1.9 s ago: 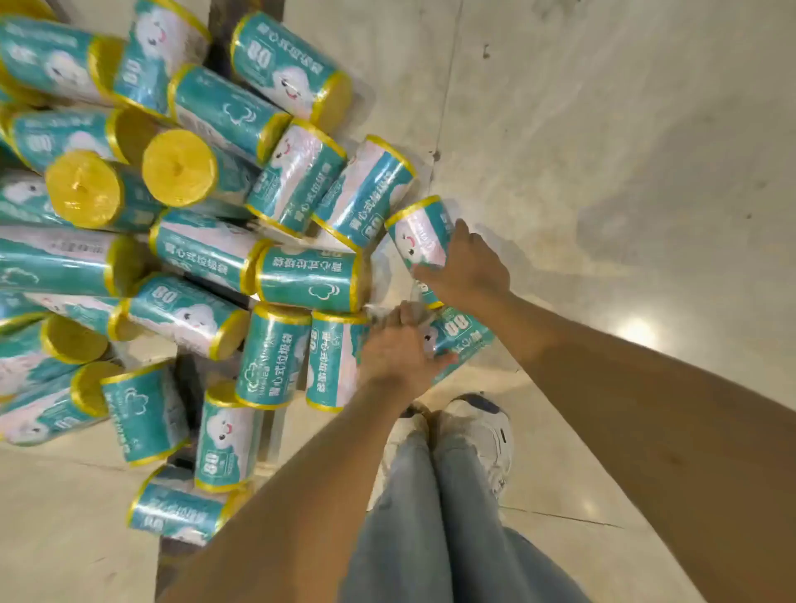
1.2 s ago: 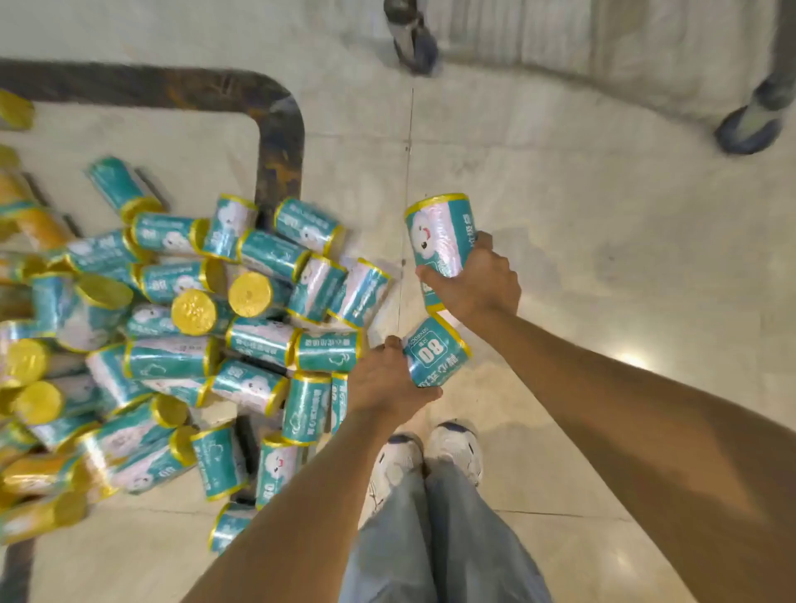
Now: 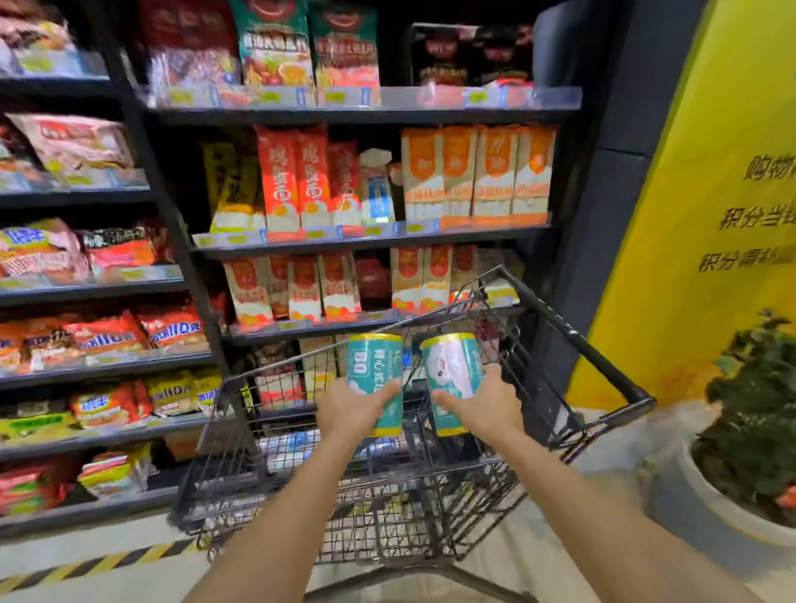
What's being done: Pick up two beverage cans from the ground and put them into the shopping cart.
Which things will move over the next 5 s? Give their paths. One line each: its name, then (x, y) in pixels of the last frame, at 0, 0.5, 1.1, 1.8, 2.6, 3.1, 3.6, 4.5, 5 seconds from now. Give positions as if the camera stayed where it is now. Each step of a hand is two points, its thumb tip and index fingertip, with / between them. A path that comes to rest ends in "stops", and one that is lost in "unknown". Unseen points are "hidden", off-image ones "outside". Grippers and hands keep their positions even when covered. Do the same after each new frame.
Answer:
teal roll with yellow ends: (453, 380) (425, 415) (424, 510) (422, 499) hidden hidden hidden hidden hidden
teal roll with yellow ends: (376, 382) (389, 420) (391, 519) (393, 510) hidden hidden hidden hidden hidden
left hand: (398, 374)/(373, 396) (406, 410)/(393, 421) (400, 494)/(390, 516) (405, 475)/(382, 491) (250, 392)/(175, 368) unknown
right hand: (430, 387)/(477, 373) (412, 418)/(441, 417) (411, 503)/(431, 504) (411, 478)/(432, 478) (259, 370)/(245, 323) outside outside outside outside

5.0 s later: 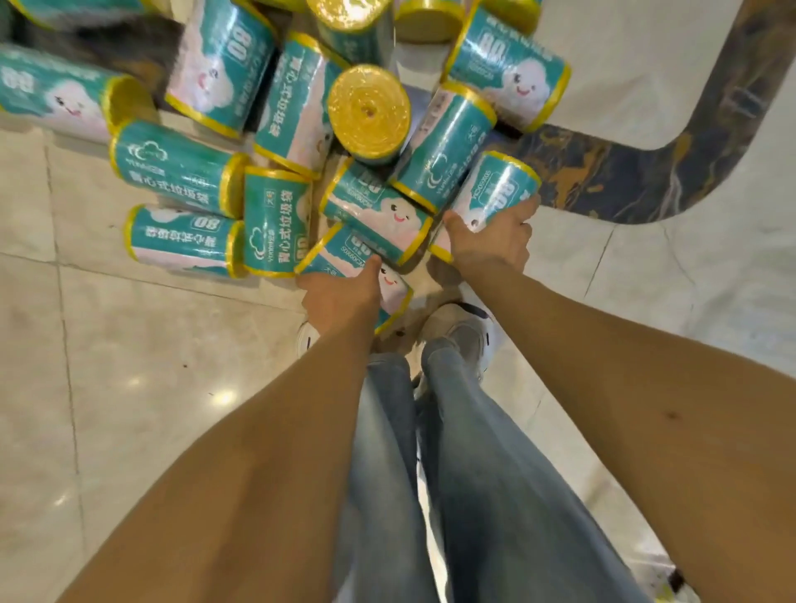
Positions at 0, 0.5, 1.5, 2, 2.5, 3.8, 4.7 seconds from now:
teal roll with yellow ends: (354, 274) hidden hidden hidden hidden outside outside
teal roll with yellow ends: (488, 205) hidden hidden hidden outside outside outside

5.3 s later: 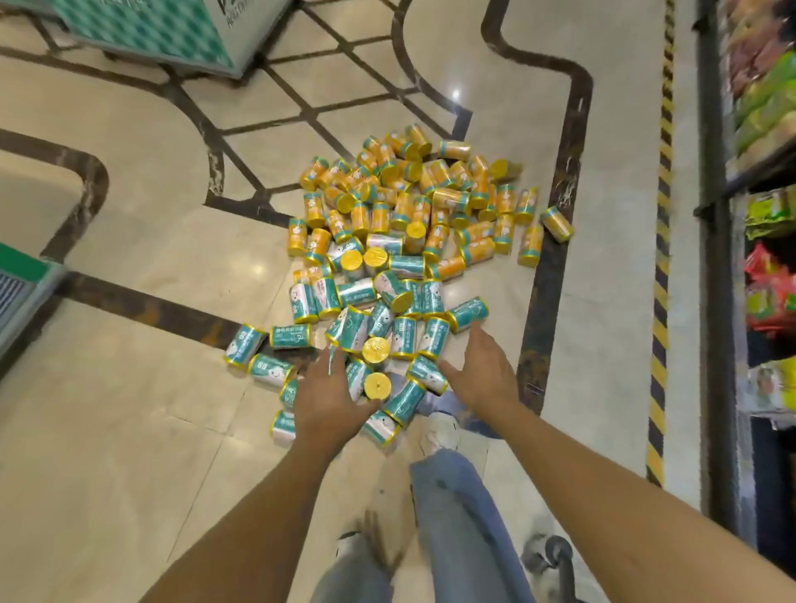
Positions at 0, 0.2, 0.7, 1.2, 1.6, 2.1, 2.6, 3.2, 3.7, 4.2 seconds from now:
teal roll with yellow ends: (377, 387) (377, 387) (379, 380) (380, 375) (428, 271) outside hidden outside outside outside
teal roll with yellow ends: (404, 400) (404, 400) (404, 396) (406, 397) (469, 309) outside hidden outside outside outside
left hand: (384, 390)/(335, 339) (399, 368)/(360, 340) (395, 374)/(365, 366) (394, 369)/(370, 363) (443, 274)/(418, 260) outside unknown
right hand: (438, 353)/(477, 315) (432, 347)/(459, 325) (405, 380)/(427, 386) (401, 380)/(425, 386) (462, 286)/(492, 301) outside unknown

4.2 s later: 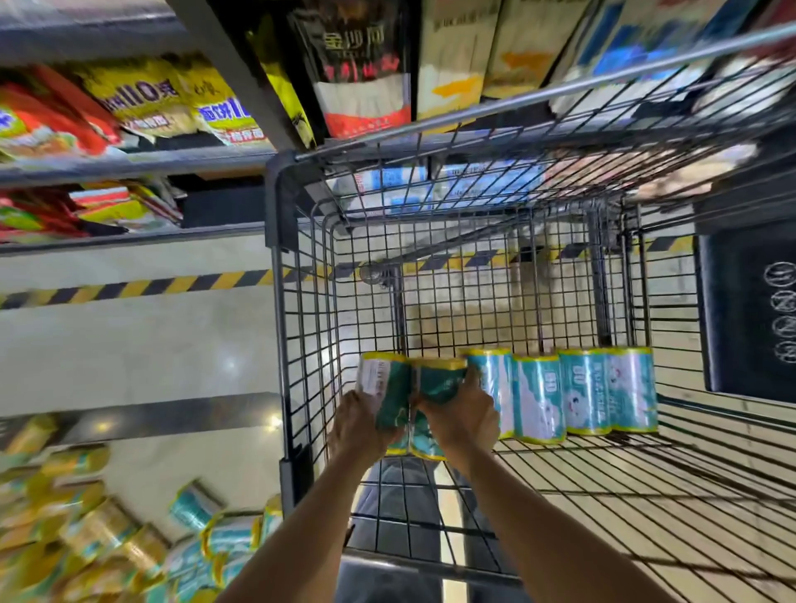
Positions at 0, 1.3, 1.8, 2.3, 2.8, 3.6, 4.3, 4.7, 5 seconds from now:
teal roll with yellow ends: (244, 574) (244, 574) (244, 574) (244, 574) (244, 574) (243, 569) outside outside hidden
teal roll with yellow ends: (233, 541) (233, 541) (233, 541) (233, 541) (233, 541) (232, 539) outside outside hidden
left hand: (400, 426)/(363, 397) outside outside outside outside (239, 557)/(245, 581) outside outside unknown
right hand: (411, 394)/(458, 374) outside/(171, 489) outside outside outside (235, 552)/(234, 522) outside outside unknown

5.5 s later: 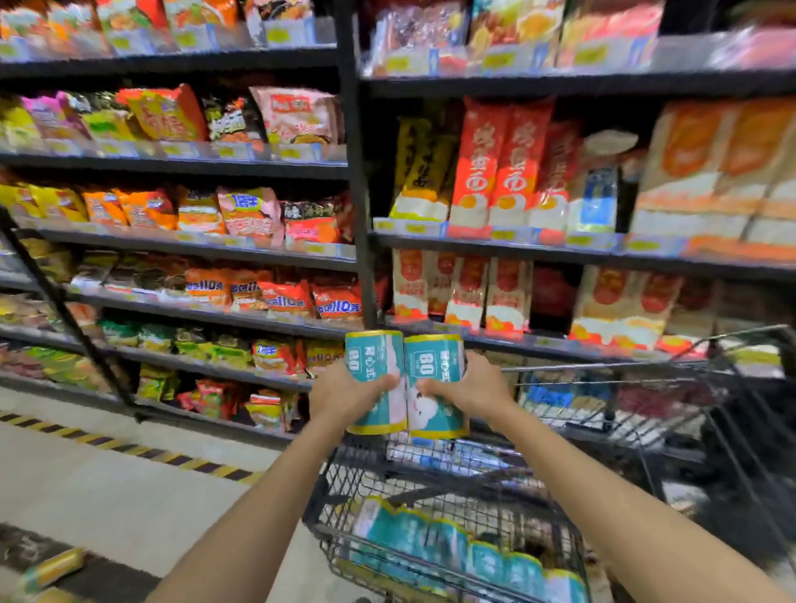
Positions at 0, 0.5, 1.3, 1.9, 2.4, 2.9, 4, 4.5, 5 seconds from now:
teal roll with yellow ends: (376, 382) (511, 422) (549, 567) (549, 581) (554, 567) hidden hidden hidden hidden
teal roll with yellow ends: (437, 385) (568, 438) (595, 581) (594, 592) (602, 577) hidden hidden hidden hidden
left hand: (404, 373)/(381, 381) (533, 423)/(504, 426) (571, 576)/(540, 584) (573, 595)/(527, 587) (547, 517)/(504, 477) (401, 461)/(358, 410) outside outside outside
right hand: (421, 381)/(446, 374) (542, 431)/(570, 442) (575, 580)/(601, 595) (569, 597)/(611, 596) (569, 495)/(585, 486) (429, 436)/(438, 391) outside outside outside

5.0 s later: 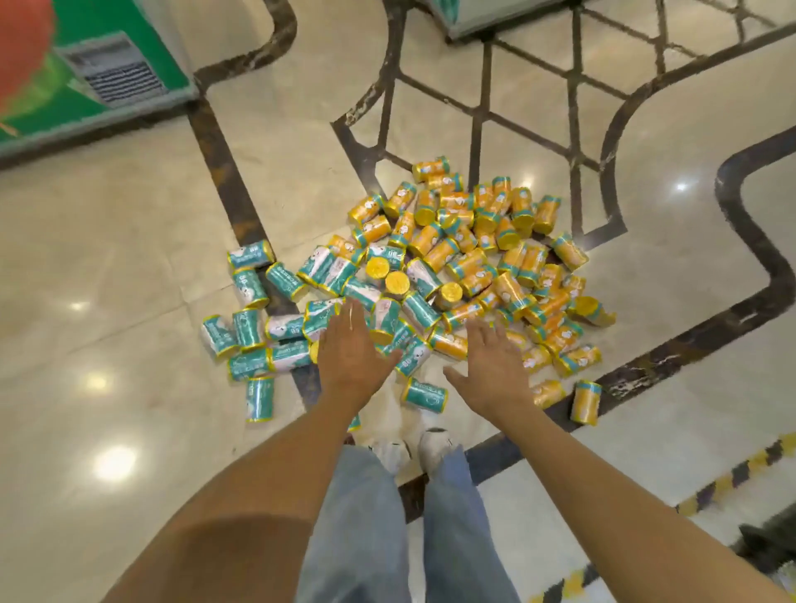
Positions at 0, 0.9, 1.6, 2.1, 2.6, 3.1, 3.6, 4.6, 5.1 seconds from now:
teal roll with yellow ends: (352, 423) (347, 406) (346, 365) outside hidden hidden hidden outside outside
teal roll with yellow ends: (425, 395) (425, 392) (397, 355) (247, 102) hidden hidden hidden outside outside
left hand: (400, 344)/(350, 298) (361, 407)/(326, 399) (363, 360)/(323, 349) (83, 126)/outside unknown
right hand: (446, 355)/(470, 313) (407, 406)/(414, 376) (383, 351)/(402, 320) (160, 80)/(238, 1) unknown

